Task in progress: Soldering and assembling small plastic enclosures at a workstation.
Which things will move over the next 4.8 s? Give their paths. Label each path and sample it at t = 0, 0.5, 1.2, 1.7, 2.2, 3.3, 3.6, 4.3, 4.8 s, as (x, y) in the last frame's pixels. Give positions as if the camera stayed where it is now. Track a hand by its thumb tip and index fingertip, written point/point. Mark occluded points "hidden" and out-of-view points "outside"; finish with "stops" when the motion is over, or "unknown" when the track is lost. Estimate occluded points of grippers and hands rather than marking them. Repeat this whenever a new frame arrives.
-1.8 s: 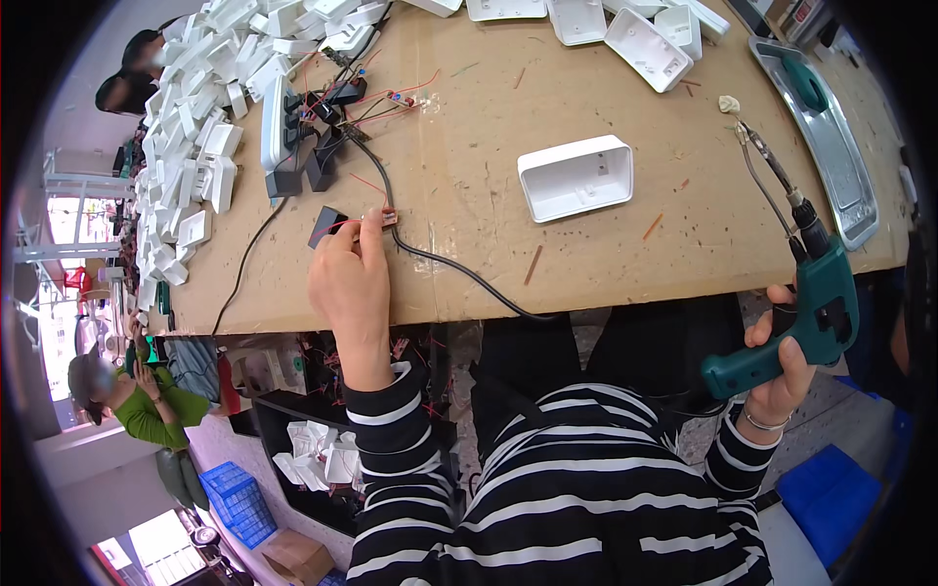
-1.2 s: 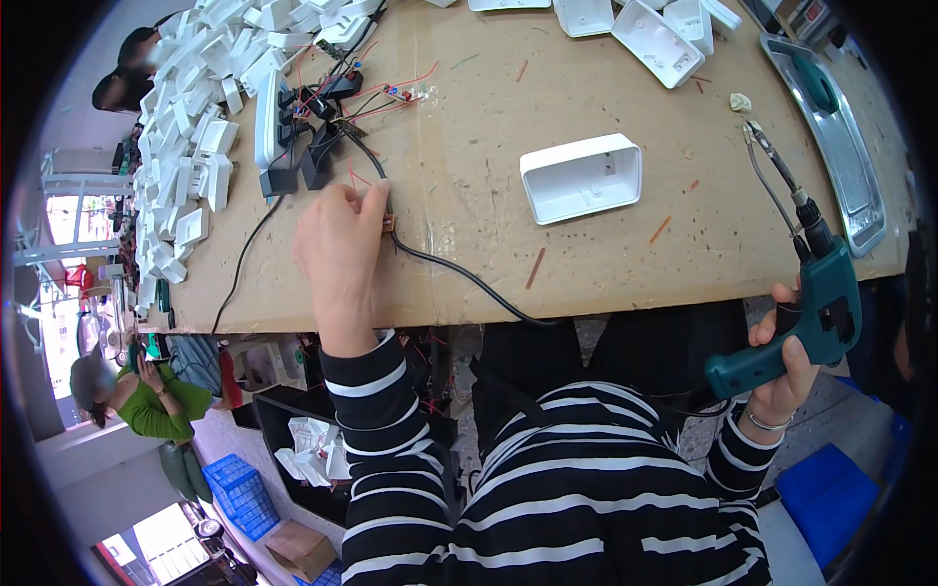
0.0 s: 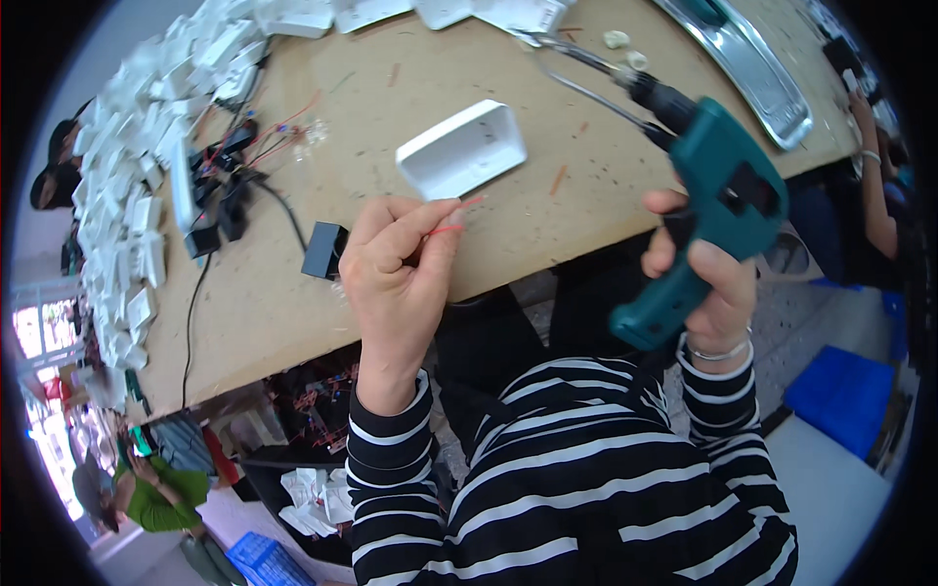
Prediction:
teal soldering gun: (725, 183) (667, 153) (739, 257) (693, 300) (680, 292) (656, 257) stops
black module with red wires: (324, 251) (343, 234) (358, 227) stops
left hand: (452, 221)/(451, 202) (476, 213)/(471, 197) (487, 196)/(487, 185) (466, 166)/(466, 156) (465, 158)/(463, 151) stops
right hand: (695, 246)/(671, 165) (641, 208)/(614, 142) (686, 307)/(698, 216) (642, 345)/(659, 276) (631, 338)/(648, 265) (610, 310)/(623, 256) (609, 313)/(623, 251) stops

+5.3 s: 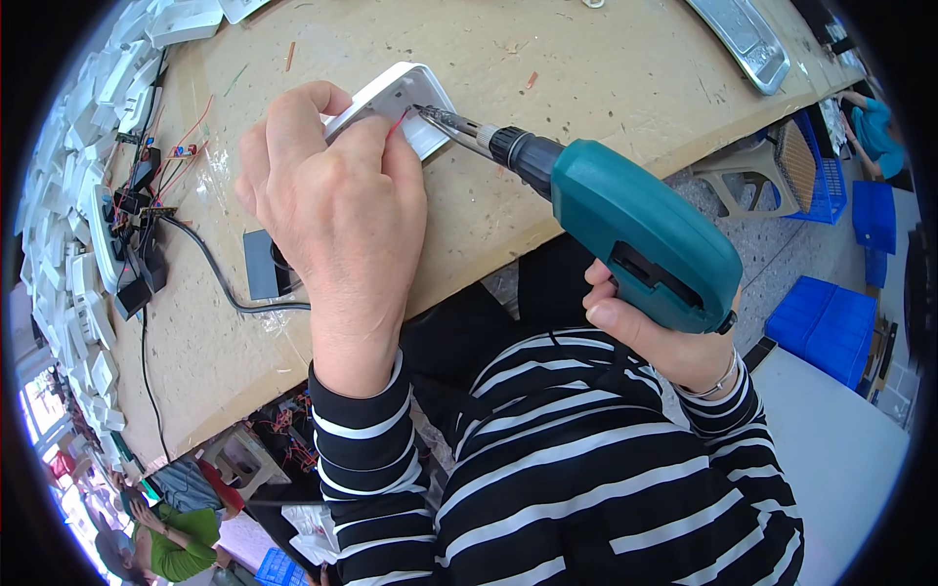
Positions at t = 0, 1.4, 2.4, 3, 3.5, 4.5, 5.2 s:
teal soldering gun: (643, 237) (658, 250) (716, 265) (679, 247) (668, 226) (657, 208) (720, 236)
white plastic enclosure: (388, 117) (389, 118) (380, 128) (392, 118) (392, 117) (389, 117) (377, 134)
black module with red wires: (265, 264) (265, 263) (269, 277) (274, 263) (275, 258) (279, 250) hidden
left hand: (387, 136)/(380, 131) (385, 138)/(380, 129) (404, 166)/(405, 144) (384, 128)/(380, 136) (388, 124)/(380, 130) (390, 122)/(384, 120) (405, 170)/(401, 147)
right hand: (588, 315)/(599, 248) (596, 321)/(608, 247) (643, 336)/(659, 235) (617, 310)/(631, 229) (610, 293)/(618, 212) (608, 277)/(609, 206) (646, 293)/(653, 212)

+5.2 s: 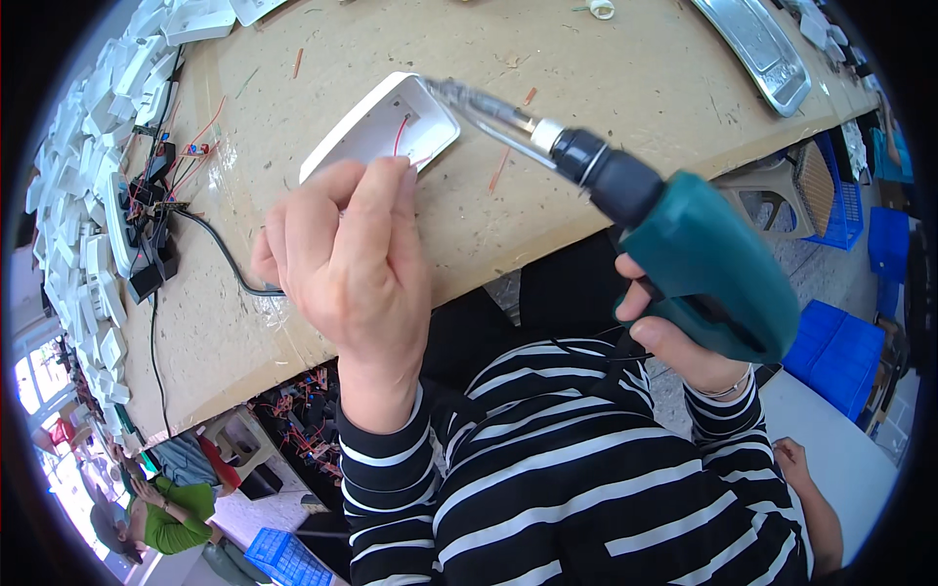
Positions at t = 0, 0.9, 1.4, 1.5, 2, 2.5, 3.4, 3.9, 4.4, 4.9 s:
teal soldering gun: (711, 268) (445, 200) (751, 197) (759, 247) (703, 274) (680, 245) (654, 189) (651, 195) (652, 202) (660, 208)
white plastic enclosure: (381, 135) (381, 135) (401, 127) (404, 124) (398, 125) (394, 126) (400, 125) stops
black module with red wires: hidden (267, 267) (272, 288) (276, 275) (282, 256) stops
left hand: (398, 185)/(394, 164) (427, 253)/(414, 244) (392, 176)/(381, 167) (386, 150)/(378, 145) (389, 133)/(381, 139) stops
right hand: (629, 319)/(643, 239) (446, 251)/(408, 177) (611, 271)/(635, 139) (647, 311)/(677, 186) (641, 320)/(662, 233) (627, 297)/(632, 214) (615, 260)/(615, 215) (621, 265)/(621, 175) (621, 269)/(622, 173) (620, 273)/(623, 179)

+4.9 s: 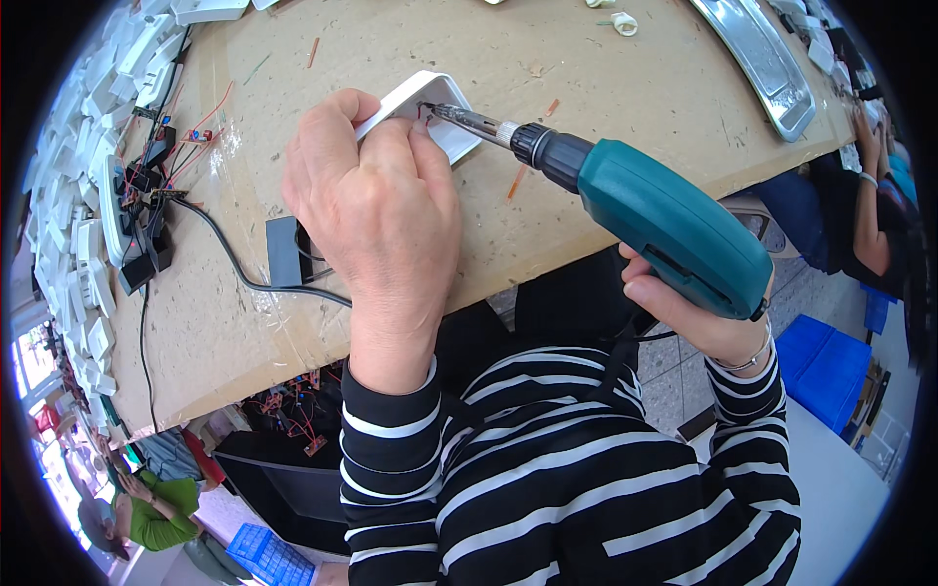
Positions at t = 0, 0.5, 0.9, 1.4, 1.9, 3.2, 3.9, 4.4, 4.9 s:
teal soldering gun: (673, 227) (663, 222) (668, 225) (732, 256) (741, 243) (758, 239) (777, 206) (784, 221) (795, 250)
white plastic enclosure: outside outside outside outside outside outside outside (286, 127) (399, 142)
white plastic enclosure: outside outside outside outside outside outside (354, 3) (298, 18) (298, 18)
left hand: (412, 135)/(400, 136) (412, 135)/(402, 136) (411, 136)/(402, 137) (412, 137)/(404, 134) (397, 128)/(392, 124) (256, 475)/(239, 447) outside (254, 99)/(279, 56) (387, 144)/(413, 84)
right hand: (631, 288)/(640, 196) (628, 285)/(636, 194) (631, 285)/(638, 197) (662, 321)/(671, 235) (670, 307)/(681, 200) (719, 307)/(705, 192) (745, 253)/(733, 175) (750, 279)/(738, 188) (756, 311)/(751, 214)

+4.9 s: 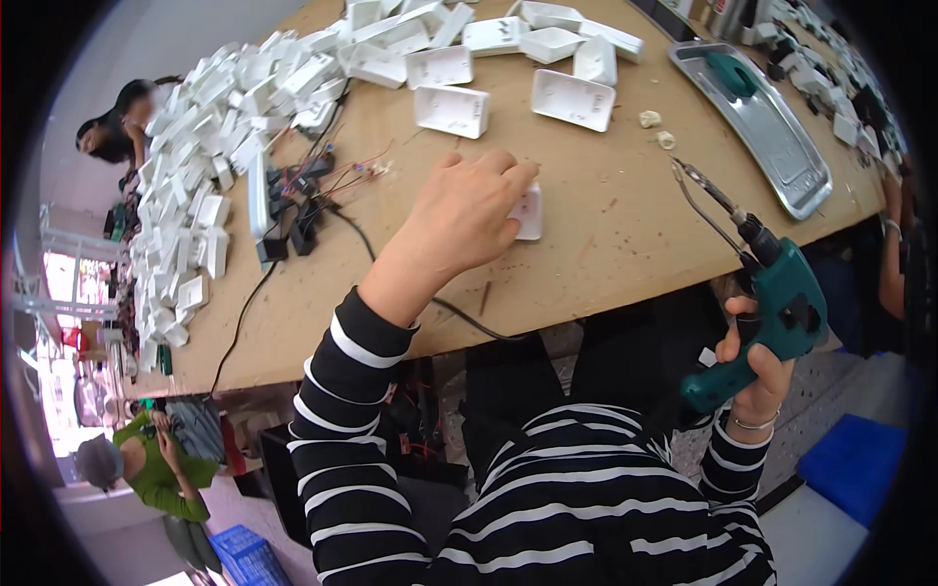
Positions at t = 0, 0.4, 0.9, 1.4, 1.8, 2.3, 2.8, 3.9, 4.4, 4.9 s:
teal soldering gun: (787, 299) (772, 290) (767, 280) (756, 260) (634, 193) (628, 194) (661, 233) (656, 250) (661, 255) (707, 257)
white plastic enclosure: (516, 212) (491, 212) stops
black module with red wires: hidden hidden hidden (308, 235) (286, 276) (340, 292) (425, 315) (438, 313) stops
black module with wired circuit board: hidden hidden hidden (289, 255) (287, 290) (292, 285) (298, 278) stops
left hand: (504, 214)/(525, 177) (376, 151)/(375, 135) (358, 187)/(352, 166) (232, 232)/(234, 220) (178, 260)/(177, 250) (370, 244)/(374, 228) (543, 272)/(540, 266) (556, 297)/(555, 287) (561, 307)/(561, 294) (550, 288)/(546, 279)
right hand: (754, 349)/(754, 279) (739, 343)/(741, 272) (735, 333)/(734, 264) (731, 322)/(713, 244) (614, 229)/(591, 181) (601, 228)/(586, 187) (627, 277)/(624, 205) (590, 302)/(608, 236) (593, 303)/(613, 241) (635, 301)/(657, 237)

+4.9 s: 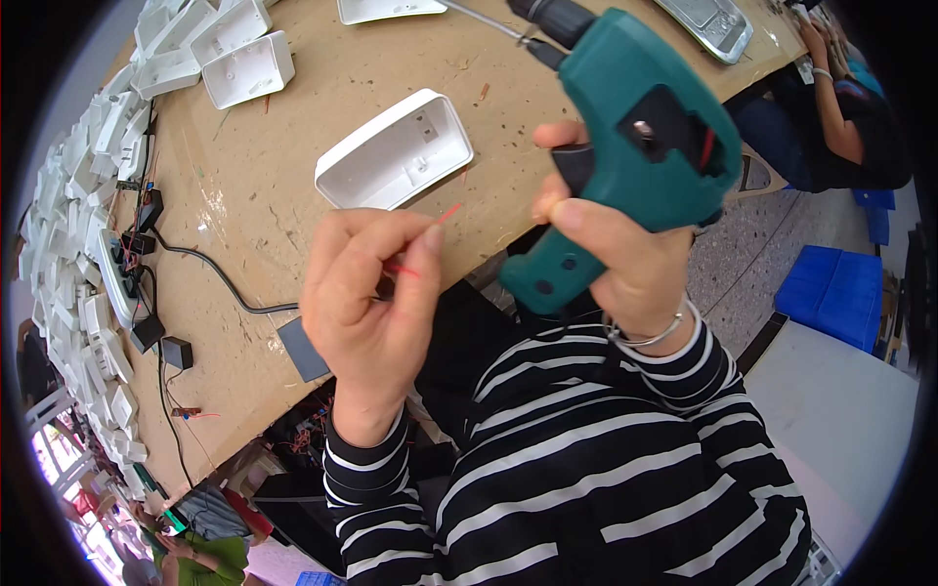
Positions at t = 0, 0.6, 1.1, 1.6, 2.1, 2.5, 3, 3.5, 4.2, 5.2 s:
teal soldering gun: (649, 125) (692, 301) (668, 279) (658, 269) (652, 260) (651, 257) (650, 257) (653, 258) (646, 257) (655, 265)
white plastic enclosure: (394, 151) (407, 144) (408, 144) (411, 141) (413, 140) (413, 140) (413, 140) (412, 141) hidden hidden
left hand: (435, 236)/(423, 229) (403, 173)/(400, 163) (402, 167)/(397, 160) (403, 164)/(400, 165) (406, 159)/(397, 150) unknown
right hand: (563, 212)/(565, 114) (630, 355)/(639, 269) (608, 341)/(621, 251) (596, 333)/(610, 246) (590, 326)/(605, 241) (593, 324)/(605, 237) (592, 325)/(605, 239) (594, 327)/(608, 246) (586, 327)/(602, 243) (589, 332)/(612, 242)

